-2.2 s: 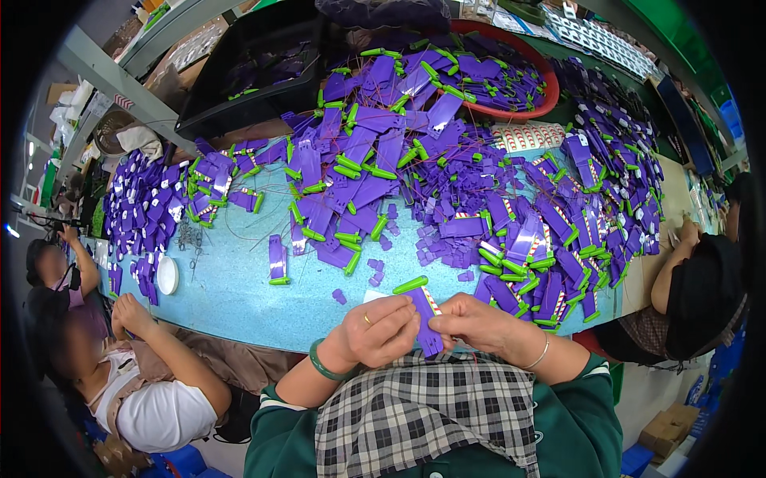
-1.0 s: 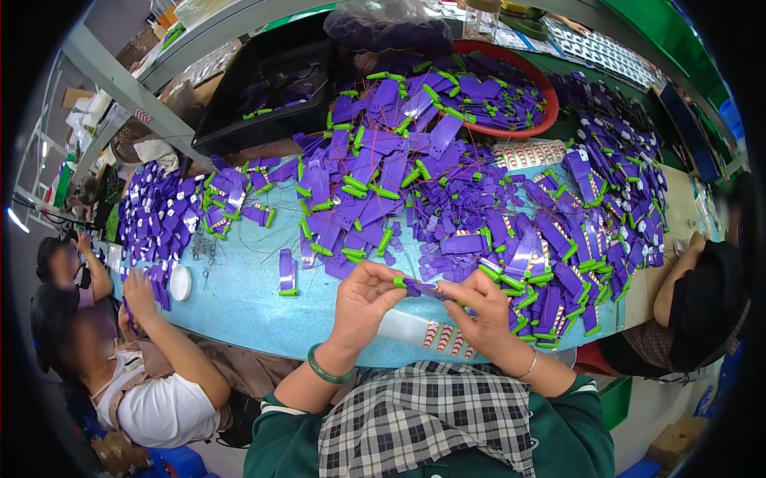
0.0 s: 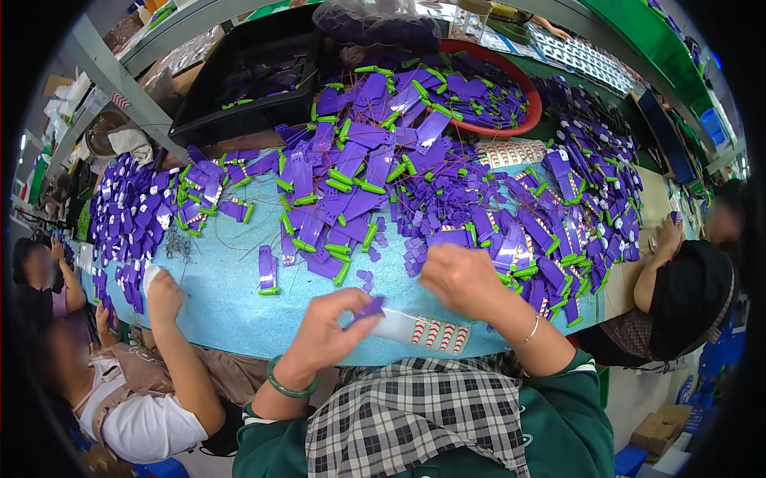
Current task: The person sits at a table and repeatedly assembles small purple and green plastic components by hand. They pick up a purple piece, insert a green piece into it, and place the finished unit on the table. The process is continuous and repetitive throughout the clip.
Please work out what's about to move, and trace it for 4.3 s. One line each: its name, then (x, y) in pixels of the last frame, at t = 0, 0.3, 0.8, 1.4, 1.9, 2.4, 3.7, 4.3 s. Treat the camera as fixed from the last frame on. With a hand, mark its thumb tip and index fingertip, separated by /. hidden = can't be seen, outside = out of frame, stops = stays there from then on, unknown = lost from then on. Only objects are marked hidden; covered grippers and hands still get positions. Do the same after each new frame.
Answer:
purple plastic piece with green bar: (369, 310) (272, 287) (340, 282) (399, 307) (404, 314) (483, 286) hidden hidden
purple plastic piece with green bar: (267, 270) (267, 270) (267, 270) (267, 270) (267, 270) (267, 270) (380, 305) (380, 289)
red and white striped sticker: hidden hidden hidden hidden hidden hidden (401, 307) (400, 290)
left hand: (374, 317)/(372, 310) (278, 278)/(280, 268) (345, 276)/(351, 271) (412, 313)/(406, 305) (412, 315)/(407, 313) (358, 283)/(344, 267) (396, 313)/(396, 311) (384, 303)/(392, 275)
right hand: (425, 285)/(431, 280) (433, 262)/(434, 253) (424, 268)/(424, 260) (412, 302)/(420, 296) (408, 306)/(418, 299) (492, 255)/(497, 254) (410, 304)/(412, 292) (397, 304)/(402, 296)

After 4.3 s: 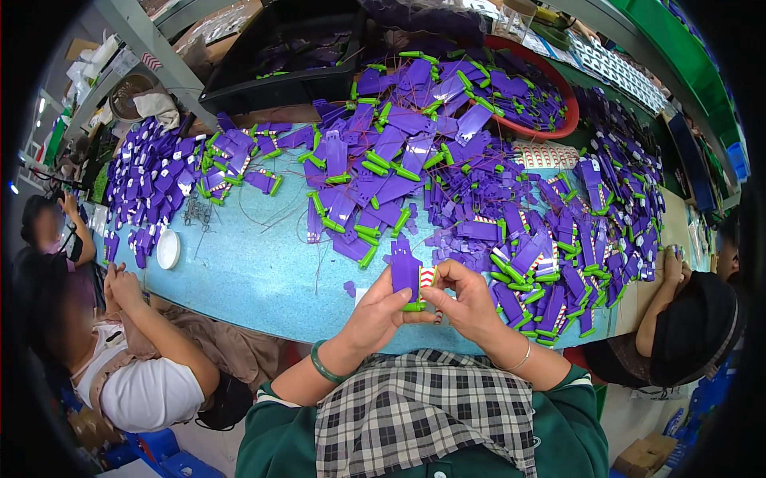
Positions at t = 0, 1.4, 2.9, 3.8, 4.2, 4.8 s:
purple plastic piece with green bar: (406, 276) (428, 303) (443, 305) (439, 310) (444, 280) (452, 311)
small purple insert with green tip: hidden hidden hidden (440, 294) (425, 283) (426, 310)
red and white striped sticker: (426, 278) (416, 310) (458, 301) (461, 304) (460, 277) (460, 304)
left hand: (409, 290)/(419, 263) (427, 290)/(440, 320) (435, 305)/(436, 297) (437, 299)/(442, 293) (424, 288)/(424, 273) (421, 316)/(424, 303)
right hand: (421, 293)/(427, 286) (414, 317)/(411, 291) (463, 300)/(460, 297) (459, 310)/(453, 291) (452, 295)/(444, 277) (470, 318)/(452, 299)

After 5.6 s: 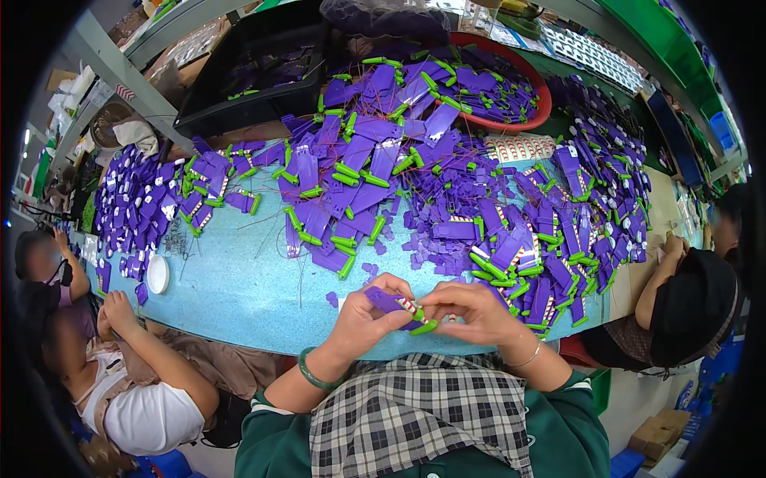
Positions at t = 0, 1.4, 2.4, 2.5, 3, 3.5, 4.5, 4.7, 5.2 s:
purple plastic piece with green bar: (397, 308) (360, 282) (418, 308) (418, 310) (509, 264) hidden hidden hidden hidden
purple plastic piece with green bar: hidden hidden hidden hidden hidden hidden (395, 296) (386, 289) (392, 277)
white backing strip of red-striped stickers: (409, 312) (409, 312) (409, 312) (409, 312) (409, 312) (393, 312) (342, 320) stops
red and white striped sticker: (407, 306) (372, 288) hidden hidden hidden hidden hidden hidden hidden
red and white striped sticker: hidden hidden hidden hidden (423, 315) (423, 314) (417, 295) (405, 290) (411, 279)
left hand: (413, 316)/(412, 304) (364, 278)/(373, 272) (426, 315)/(424, 317) (427, 315)/(425, 319) (387, 251)/(393, 231) (366, 233)/(356, 224) (408, 305)/(410, 299) (400, 296)/(407, 292) (395, 283)/(403, 265)
right hand: (429, 325)/(418, 299) (455, 284)/(450, 275) (425, 306)/(436, 301) (424, 307)/(434, 304) (518, 247)/(527, 238) (427, 316)/(429, 301) (424, 292)/(429, 283) (416, 298)/(418, 285) (411, 293)/(415, 288)

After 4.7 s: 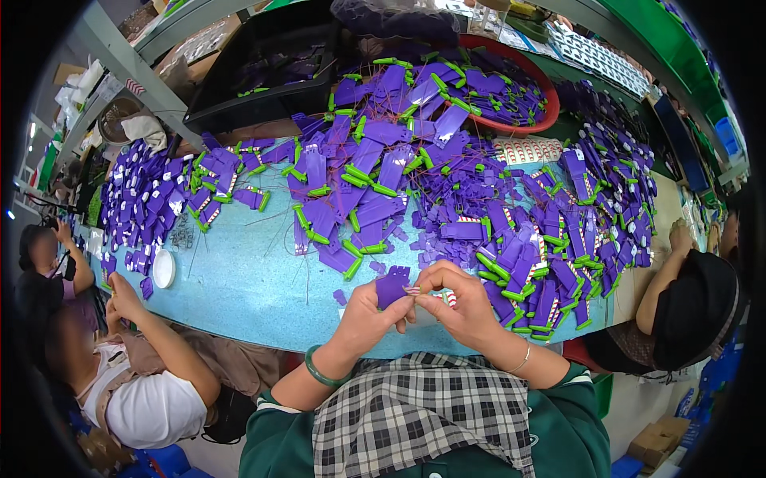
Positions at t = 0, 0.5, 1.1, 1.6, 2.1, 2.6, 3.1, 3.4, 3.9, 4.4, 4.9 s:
purple plastic piece with green bar: (393, 288) (399, 276) (400, 277) (402, 280) (408, 292) (423, 306) (403, 302) (418, 321) (419, 311) (450, 264) (425, 270)
red and white striped sticker: (412, 289) (418, 279) (420, 279) (422, 282) (427, 295) (411, 317) (416, 299) (432, 317) (429, 303) (464, 263) (438, 267)
left hand: (407, 295)/(413, 292) (401, 282)/(410, 265) (404, 290)/(408, 262) (414, 303)/(415, 271) (420, 308)/(427, 291) (424, 296)/(433, 330) (400, 312)/(399, 314) (405, 323)/(410, 330) (408, 317)/(408, 314) (389, 242)/(379, 234) (410, 293)/(411, 281)
right hand: (422, 298)/(425, 285) (418, 292)/(422, 287) (416, 292)/(423, 289) (418, 294)/(425, 292) (421, 299)/(435, 293) (414, 307)/(410, 300) (419, 287)/(414, 287) (412, 290)/(420, 305) (437, 321)/(442, 333) (455, 278)/(451, 260) (435, 288)/(424, 278)

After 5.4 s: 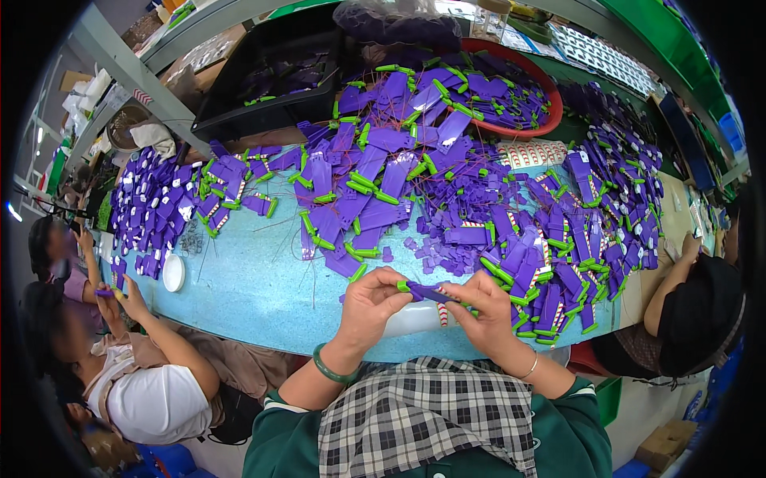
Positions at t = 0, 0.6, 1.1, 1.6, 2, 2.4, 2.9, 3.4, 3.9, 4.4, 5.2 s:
purple plastic piece with green bar: (436, 294) (442, 315) (403, 315) (298, 271) (379, 282) (423, 301) (425, 312) (499, 280) hidden hidden hidden
white backing strip of red-striped stickers: (410, 319) (410, 319) (410, 319) (410, 319) (410, 319) (410, 319) (410, 319) (410, 319) (404, 318) (343, 311) (343, 311)
small purple insert with green tip: (408, 288) (413, 315) hidden hidden hidden hidden hidden hidden hidden hidden hidden
red and white striped sticker: (445, 289) (448, 307) (414, 314) (313, 275) hidden hidden hidden hidden hidden hidden hidden
red and white striped sticker: (443, 312) (443, 312) (443, 312) (443, 312) (443, 312) (443, 312) (443, 312) (443, 312) (441, 313) (429, 310) (419, 283)
left hand: (407, 297)/(405, 284) (414, 327)/(416, 314) (420, 328)/(418, 318) (315, 270)/(315, 264) (386, 285)/(388, 280) (430, 309)/(429, 303) (434, 315)/(432, 313) (421, 272)/(415, 255) (367, 219)/(363, 211) (412, 301)/(414, 288) (404, 294)/(408, 268)
right hand: (448, 305)/(443, 285) (457, 329)/(436, 310) (432, 331)/(421, 306) (461, 280)/(466, 276) (454, 296)/(452, 292) (440, 300)/(444, 295) (434, 305)/(445, 298) (513, 254)/(516, 254) (450, 308)/(449, 299) (434, 306)/(430, 301) (419, 295)/(423, 292)

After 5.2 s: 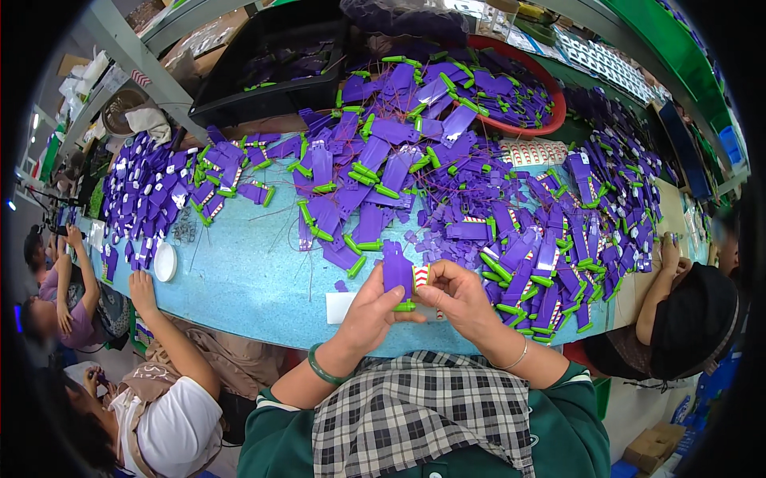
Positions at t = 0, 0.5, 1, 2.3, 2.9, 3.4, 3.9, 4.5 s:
purple plastic piece with green bar: (397, 275) (401, 276) (402, 277) (408, 302) (429, 322) (465, 259) (444, 276) (446, 264)
red and white striped sticker: (420, 277) (421, 278) (422, 281) (423, 300) (457, 279) (480, 263) (460, 277) (463, 265)
left hand: (404, 288)/(408, 262) (406, 294)/(411, 258) (417, 301)/(419, 271) (402, 307)/(404, 313) (410, 321)/(416, 323) (430, 253)/(432, 248) (415, 206)/(419, 200) (409, 262)/(416, 252)
right hand: (420, 289)/(423, 287) (416, 291)/(423, 289) (417, 293)/(427, 293) (423, 287)/(418, 287) (424, 311)/(426, 333) (460, 278)/(459, 267) (450, 291)/(446, 279) (453, 282)/(442, 262)

